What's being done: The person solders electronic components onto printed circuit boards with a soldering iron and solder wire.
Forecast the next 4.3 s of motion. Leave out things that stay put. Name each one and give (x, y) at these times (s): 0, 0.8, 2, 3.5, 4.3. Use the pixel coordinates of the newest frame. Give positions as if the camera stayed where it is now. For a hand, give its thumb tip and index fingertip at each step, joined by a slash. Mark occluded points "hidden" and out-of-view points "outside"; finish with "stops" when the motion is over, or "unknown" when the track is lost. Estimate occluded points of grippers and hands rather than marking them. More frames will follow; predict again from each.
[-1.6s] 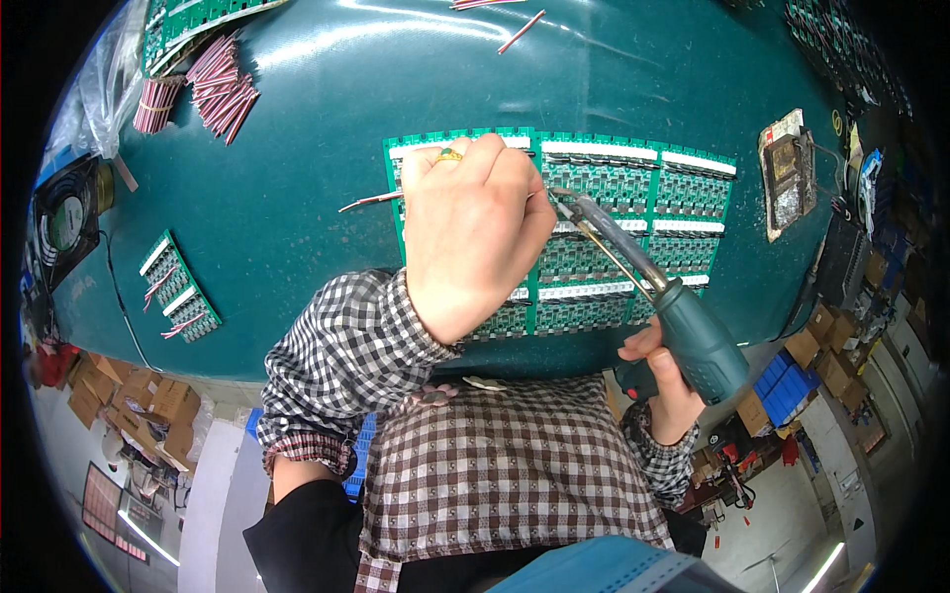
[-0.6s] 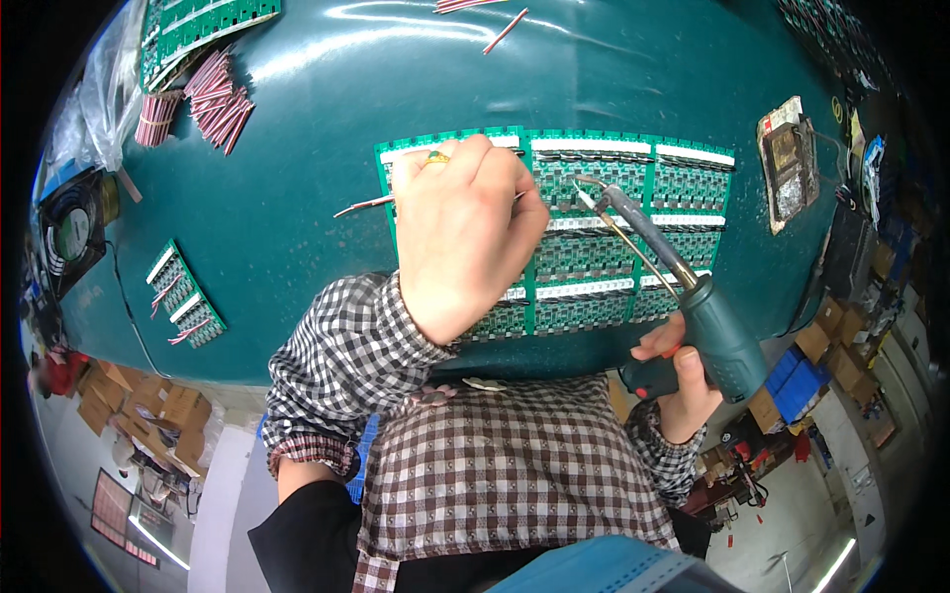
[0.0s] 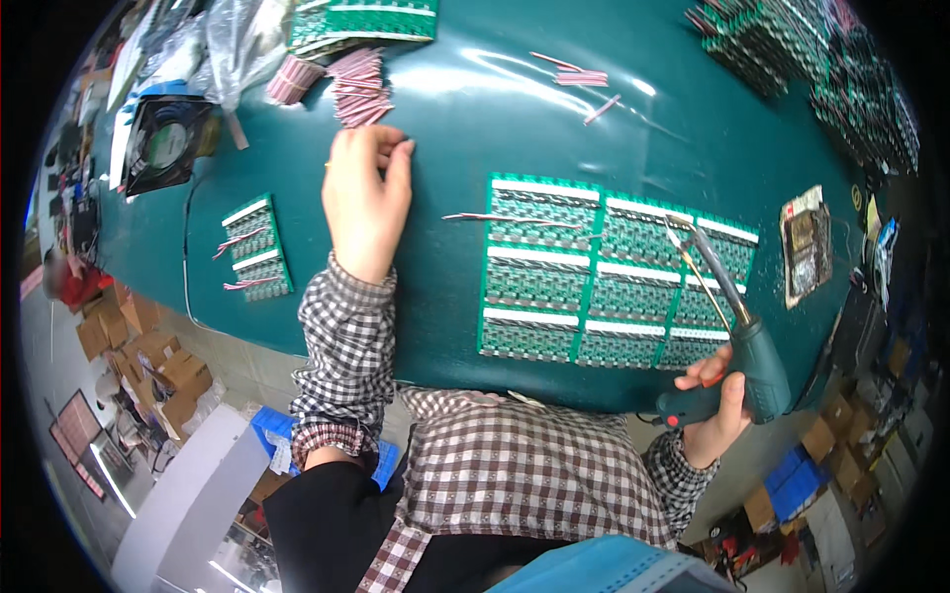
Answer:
green soldering gun: (747, 338) (753, 343) (756, 347) (761, 352) (732, 361)
small bunch of red and white wires: (361, 119) (535, 102) (547, 105) stops
left hand: (405, 146)/(395, 141) (526, 107)/(522, 97) (565, 271)/(594, 254) (597, 236)/(595, 230) (602, 240)/(600, 233)
right hand: (734, 375)/(724, 345) (741, 377)/(733, 346) (748, 380)/(734, 348) (749, 388)/(739, 343) (719, 400)/(714, 362)

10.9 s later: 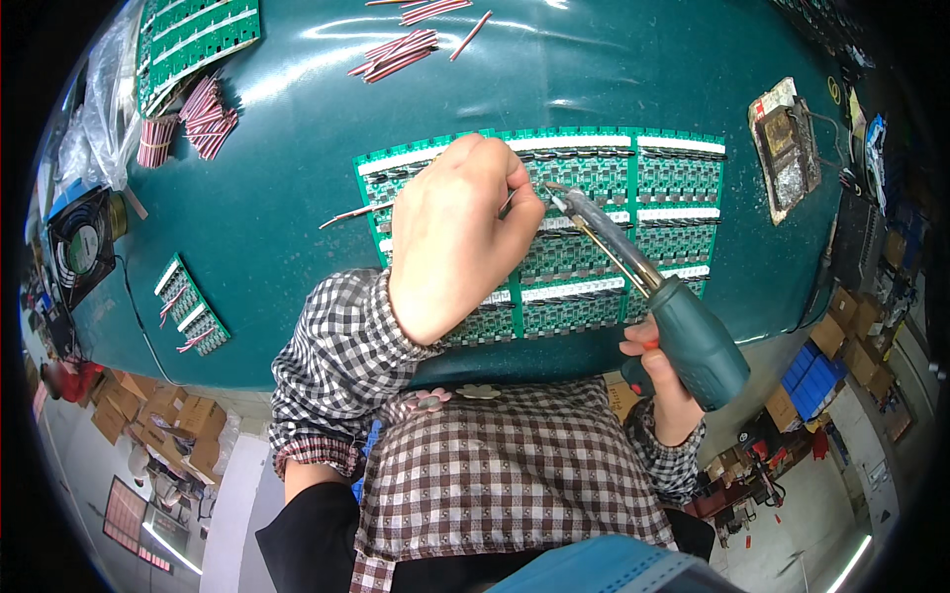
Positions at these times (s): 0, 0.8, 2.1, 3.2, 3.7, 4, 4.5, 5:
green soldering gun: (672, 301) (673, 303) (673, 302) (668, 301) (666, 301) (670, 305) (746, 312) (812, 321)
right hand: (630, 356)/(670, 304) (633, 356)/(653, 320) (632, 355)/(650, 326) (626, 356)/(646, 322) (625, 355)/(643, 323) (629, 357)/(641, 333) (736, 350)/(717, 314) (789, 340)/(792, 315)

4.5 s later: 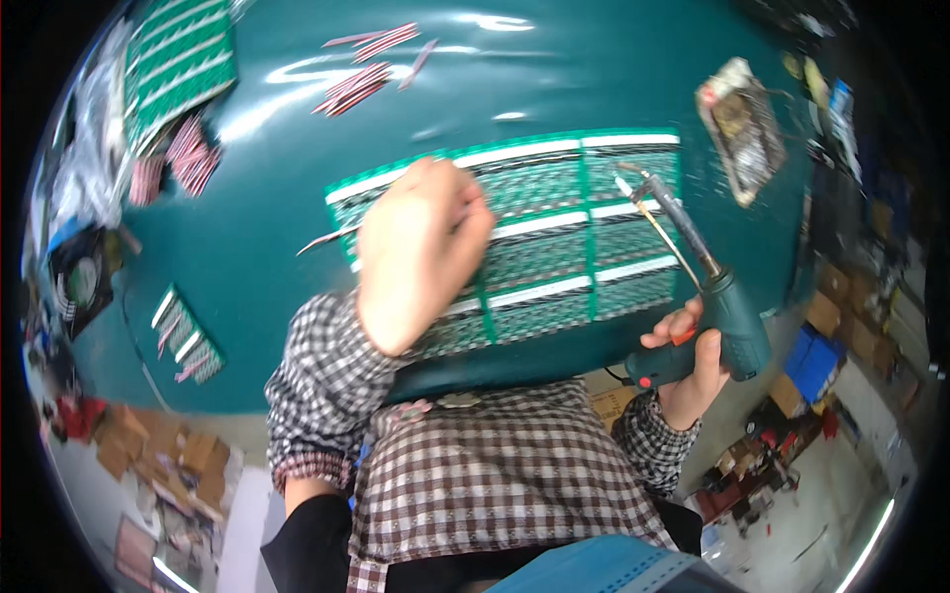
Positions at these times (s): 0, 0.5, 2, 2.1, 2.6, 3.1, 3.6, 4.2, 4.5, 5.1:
green soldering gun: (718, 294) (791, 293) (789, 272) (787, 275) (736, 261) (747, 267) (785, 265) (781, 268) (785, 267) (763, 267)
left hand: (470, 205)/(465, 201) (490, 240)/(479, 205) (566, 243)/(573, 226) (558, 243)/(564, 227) (536, 259)/(539, 244) (537, 260)/(540, 244) (530, 259)/(533, 244) (535, 262)/(538, 247) stops
right hand: (712, 332)/(690, 300) (770, 315)/(770, 290) (776, 300)/(776, 284) (770, 295)/(772, 282) (741, 290)/(763, 270) (747, 294)/(767, 270) (761, 280)/(767, 263) (773, 282)/(760, 269) (783, 276)/(764, 265) (745, 290)/(752, 280)

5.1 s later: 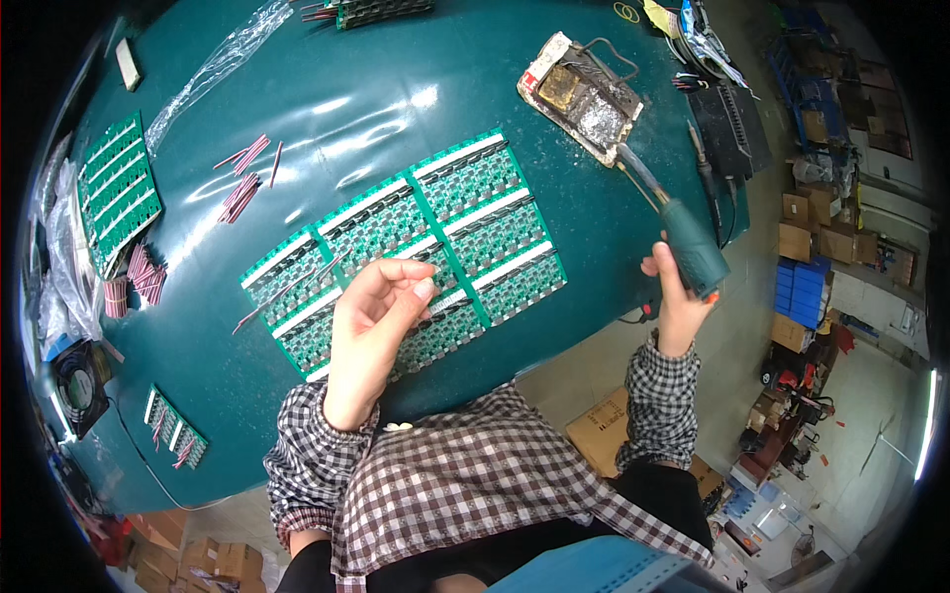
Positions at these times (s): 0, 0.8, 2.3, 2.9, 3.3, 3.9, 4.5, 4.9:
green soldering gun: (677, 218) (701, 240) (634, 216) (602, 203) (596, 204) (621, 224) (599, 245) (567, 261)
short red and white wire: (275, 163) (275, 163) (267, 170) (319, 281) (320, 263) (327, 258) (332, 253) (325, 259)
left hand: (427, 288)/(431, 275) (371, 280)/(372, 261) (281, 175)/(270, 177) (346, 283)/(338, 277) (359, 304)/(355, 293) (356, 249)/(352, 246) (357, 252)/(347, 248) (357, 255)/(342, 254)
right hand: (665, 247)/(671, 236) (700, 265)/(677, 248) (654, 241)/(613, 239) (618, 226)/(584, 208) (609, 229)/(578, 212) (630, 268)/(597, 238) (605, 289)/(580, 260) (569, 305)/(553, 277)

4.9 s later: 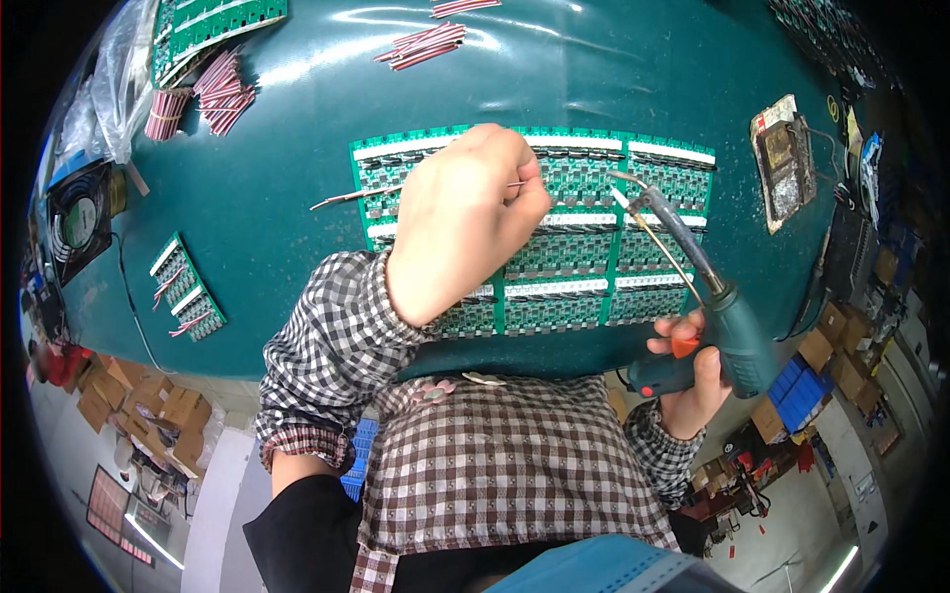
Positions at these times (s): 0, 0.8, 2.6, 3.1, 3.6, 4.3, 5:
green soldering gun: (723, 311) (696, 290) (684, 285) (685, 289) (689, 290) (692, 297) (679, 297)
right hand: (711, 354)/(697, 312) (687, 334)/(672, 303) (665, 332)/(665, 300) (659, 338)/(671, 301) (663, 340)/(675, 302) (671, 342)/(673, 305) (646, 343)/(658, 315)

